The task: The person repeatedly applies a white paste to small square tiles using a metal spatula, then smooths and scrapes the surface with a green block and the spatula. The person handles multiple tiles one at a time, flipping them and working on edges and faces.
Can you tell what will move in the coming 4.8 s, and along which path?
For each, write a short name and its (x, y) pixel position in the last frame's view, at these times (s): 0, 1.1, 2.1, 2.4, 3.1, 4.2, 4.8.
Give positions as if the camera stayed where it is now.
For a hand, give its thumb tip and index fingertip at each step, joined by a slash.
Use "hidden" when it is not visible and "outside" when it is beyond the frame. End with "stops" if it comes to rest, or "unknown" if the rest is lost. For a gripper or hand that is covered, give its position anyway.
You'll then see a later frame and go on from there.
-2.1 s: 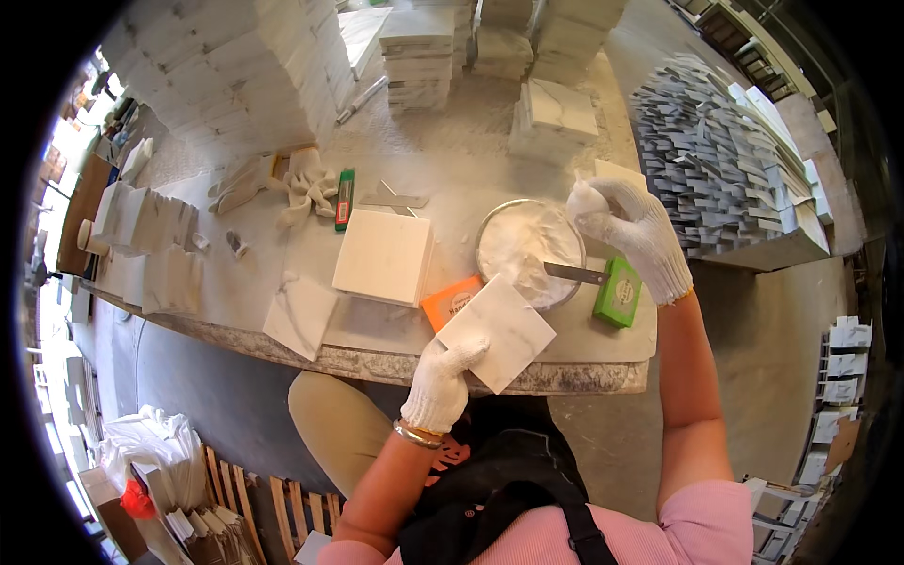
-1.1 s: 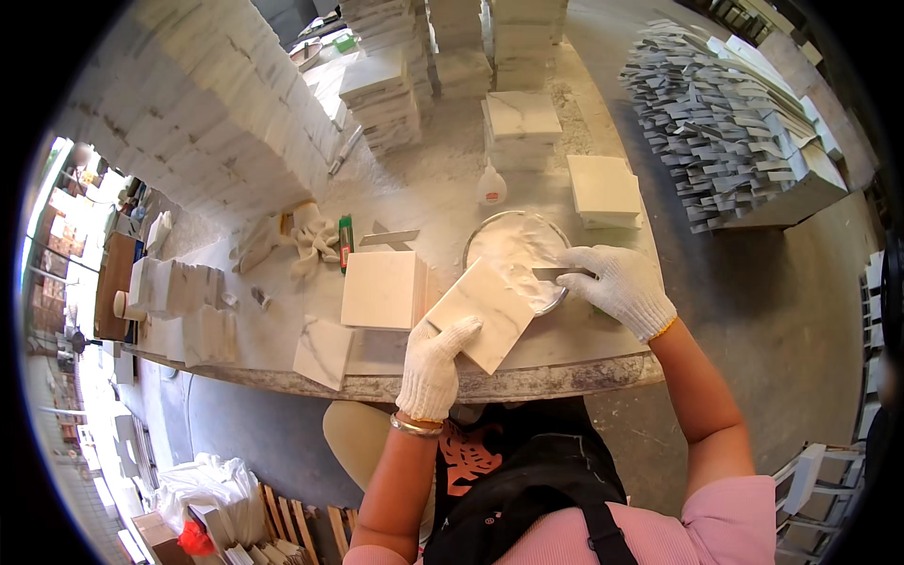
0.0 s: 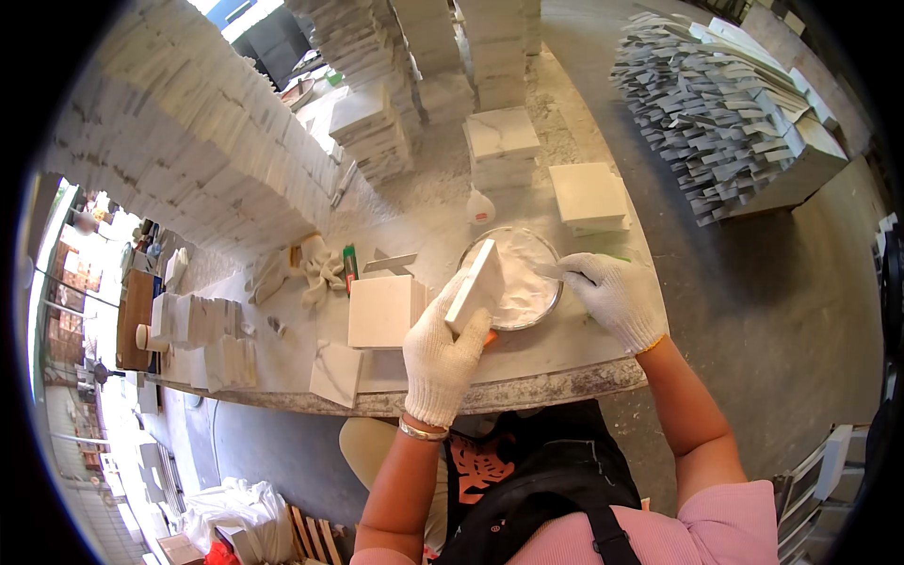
white marble square tile: (475, 285) (482, 335) (531, 431) (481, 413) (448, 423) (448, 417) (489, 450)
flat metal spatula blade: (554, 271) (555, 297) stops
green sanding block: (586, 302) (586, 302) (577, 431) (546, 474) (504, 493) (501, 489) (519, 423)
left hand: (486, 310)/(470, 276) (462, 338)/(464, 309) (524, 419)/(541, 387) (478, 419)/(505, 387) (445, 433)/(477, 402) (441, 429)/(470, 395) (467, 436)/(482, 397)
right hand: (570, 274)/(568, 266) (576, 295)/(573, 275) (583, 450)/(570, 404) (548, 480)/(526, 449) (519, 490)/(484, 473) (520, 499)/(484, 480) (528, 445)/(506, 402)

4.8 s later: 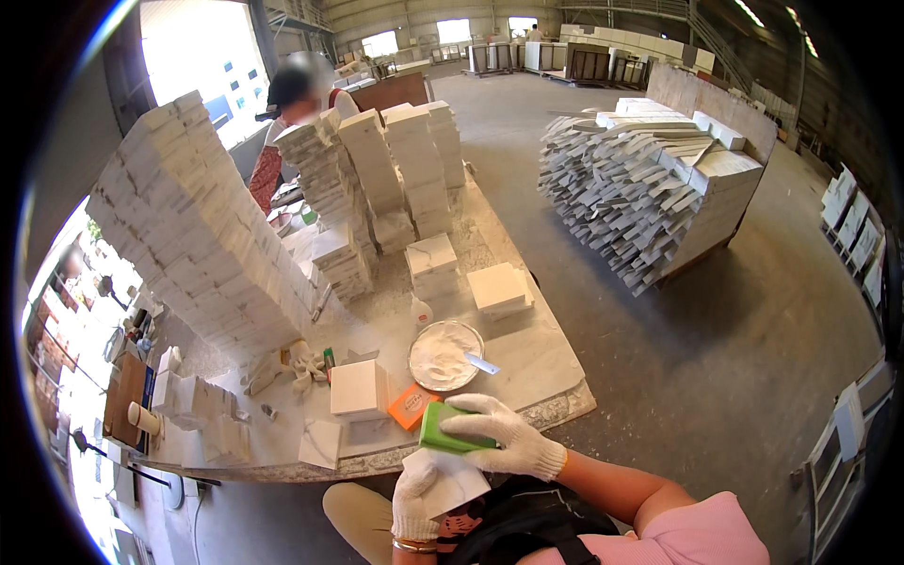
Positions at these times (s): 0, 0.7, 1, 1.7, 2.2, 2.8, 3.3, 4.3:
white marble square tile: (449, 482) (461, 477) (473, 470) (437, 451) (486, 441) (549, 400) (542, 382) (544, 381)
flat metal spatula blade: (482, 363) (482, 363) (482, 363) (477, 361) (510, 349) (589, 371) (593, 369) (575, 354)
green sanding block: (455, 429) (462, 418) (481, 401) (530, 330) stops
left hand: (427, 467)/(438, 442) (441, 467)/(451, 443) (459, 462)/(469, 442) (424, 444)/(428, 431) (475, 435)/(480, 423) (549, 393)/(549, 386) (541, 377)/(540, 367) (541, 413)/(528, 369)
right hand: (473, 459)/(447, 424) (484, 455)/(459, 418) (502, 431)/(485, 394) (497, 368)/(499, 348) (521, 354)/(514, 339) (605, 376)/(597, 371) (602, 372)/(595, 361) (591, 361)/(583, 350)

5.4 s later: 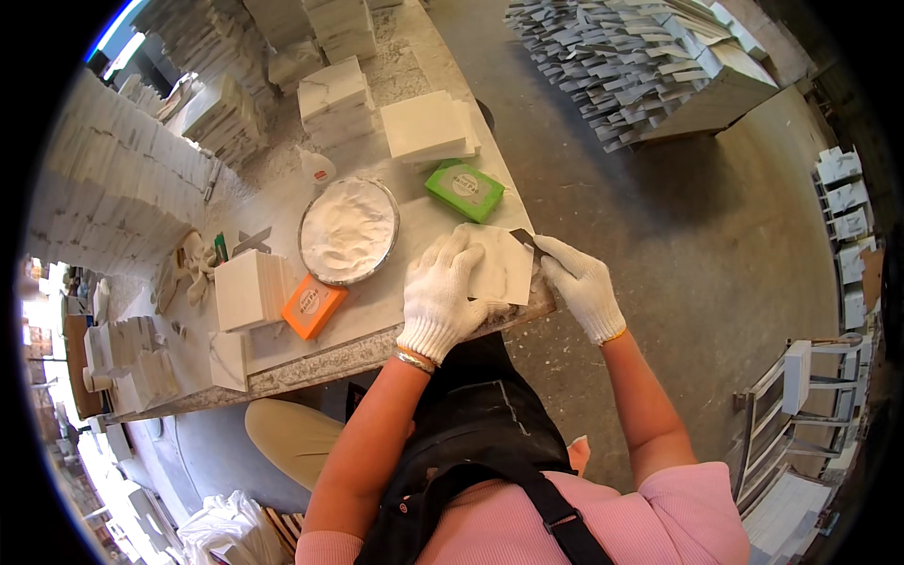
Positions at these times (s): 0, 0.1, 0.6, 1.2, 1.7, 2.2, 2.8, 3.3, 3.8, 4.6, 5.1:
white marble square tile: (497, 266) (497, 265) (499, 264) (499, 262) (497, 265) (494, 262) (496, 263) (492, 261) (465, 261) (476, 254) (476, 253)
flat metal spatula blade: (528, 242) (531, 247) (520, 228) (520, 228) (515, 249) (575, 288) (575, 268) (568, 269) (485, 216) (453, 261) (447, 272)
left hand: (498, 303)/(475, 249) (497, 302)/(474, 250) (498, 302)/(475, 251) (496, 298)/(475, 248) (494, 301)/(473, 250) (493, 311)/(473, 246) (526, 320)/(508, 275) (510, 303)/(490, 249) (466, 284)/(453, 247) (471, 287)/(461, 252) (470, 284)/(460, 250)
right hand: (549, 261)/(542, 241) (549, 267)/(542, 247) (543, 239)/(536, 223) (541, 245)/(533, 228) (537, 260)/(528, 245) (589, 295)/(581, 270) (588, 290)/(582, 271) (580, 289)/(572, 283) (511, 236)/(498, 211) (487, 271)/(477, 245) (482, 282)/(472, 256)

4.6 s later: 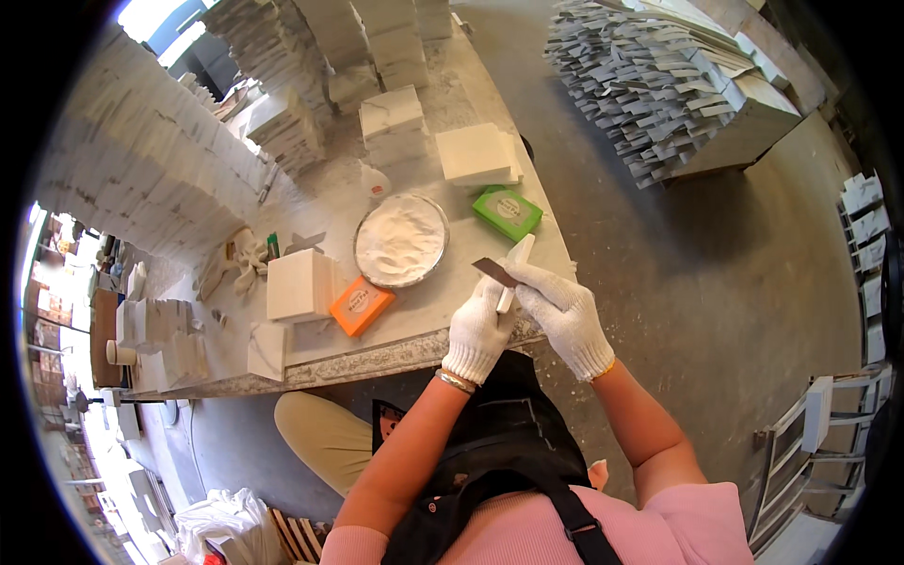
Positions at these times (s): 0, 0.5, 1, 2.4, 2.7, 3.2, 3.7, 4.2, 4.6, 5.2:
white marble square tile: (516, 271) (516, 270) (516, 267) (533, 286) (536, 293) (529, 282) (530, 281) (530, 281) (530, 281) (542, 298)
flat metal spatula blade: (496, 273) (490, 282) (487, 283) (587, 258) (596, 281) (590, 298) (588, 309) (574, 331) (589, 316) (545, 294)
left hand: (509, 302)/(502, 269) (509, 298)/(501, 267) (507, 301)/(500, 262) (524, 310)/(525, 269) (530, 326)/(533, 274) (530, 323)/(518, 269) (585, 321)/(568, 279) (590, 345)/(586, 334) (515, 291)/(494, 267) (511, 283)/(501, 276)
right hand: (526, 283)/(518, 260) (521, 293)/(513, 269) (518, 295)/(512, 270) (589, 283)/(580, 267) (598, 297)/(590, 298) (591, 317)/(589, 306) (593, 345)/(610, 301) (591, 370)/(595, 327) (595, 336)/(586, 332) (559, 314)/(551, 314)

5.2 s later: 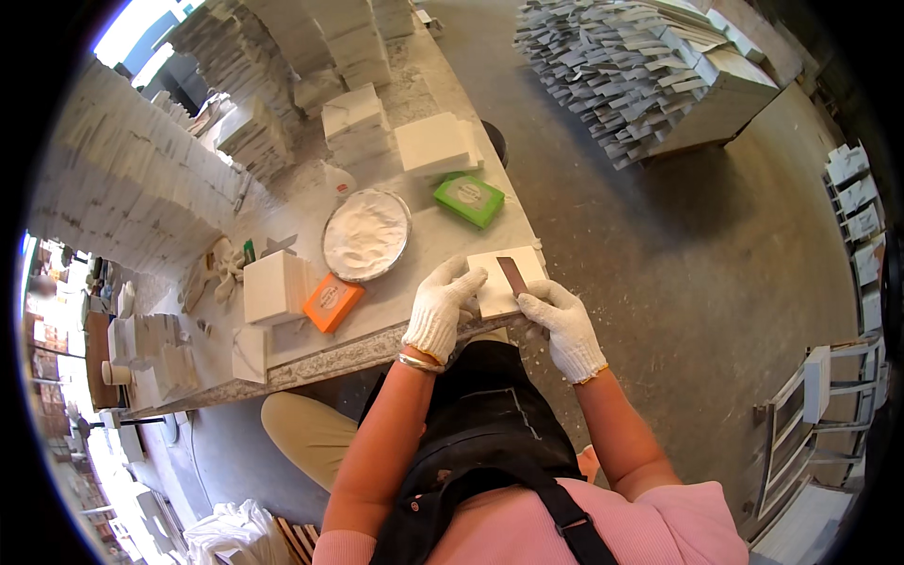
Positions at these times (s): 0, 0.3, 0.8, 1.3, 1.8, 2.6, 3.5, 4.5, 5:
white marble square tile: (507, 281) (483, 300) (419, 369) (365, 387) (366, 379) (394, 387) (359, 375) (387, 390) (367, 372)
flat metal spatula blade: (513, 278) (497, 315) (447, 321) (385, 221) (390, 246) stops
green sanding block: (469, 199) (469, 199) (469, 199) (469, 199) (469, 199) (463, 199) (396, 407) (374, 329) (373, 362)
left hand: (477, 269)/(470, 264) (464, 286)/(474, 281) (417, 364)/(427, 341) (361, 383)/(377, 359) (363, 375)/(380, 353) (393, 384)/(407, 357) (360, 381)/(376, 349) (370, 382)/(386, 348) (360, 363)/(380, 325)
right hand: (527, 297)/(521, 297) (509, 329)/(503, 327) (449, 332)/(455, 340) (400, 223)/(403, 212) (395, 340)/(391, 272) (478, 215)/(477, 176) (433, 417)/(394, 370) (410, 364)/(383, 308) (419, 383)/(385, 333)

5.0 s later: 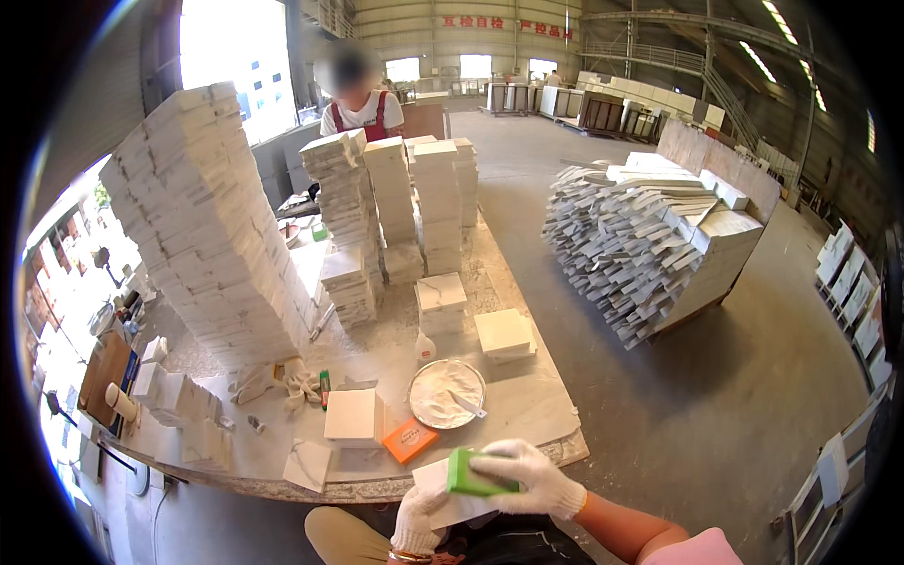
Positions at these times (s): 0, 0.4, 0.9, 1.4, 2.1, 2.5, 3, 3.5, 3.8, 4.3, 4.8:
white marble square tile: (452, 490) (463, 497) (452, 488) (450, 472) (458, 453) stops
flat metal spatula blade: (468, 404) (468, 404) (468, 404) (469, 396) (475, 382) (466, 392) (468, 394) (463, 398) (462, 395) (461, 391) (461, 399)
green sanding block: (480, 473) (529, 397) (507, 409) (498, 405) (483, 398) stops
left hand: (441, 486)/(455, 462) (451, 497)/(457, 478) (441, 486)/(445, 470) (442, 472)/(444, 458) (449, 451)/(451, 441) (449, 448)/(449, 439) unknown
right hand: (492, 501)/(475, 461) (533, 418)/(543, 379) (521, 404)/(527, 381) (476, 407)/(479, 394) (498, 382)/(492, 377) (486, 387)/(481, 387) (492, 389)/(484, 388) (492, 396)/(481, 390) (492, 394)/(479, 387) (487, 390)/(480, 382) (485, 395)/(479, 392)

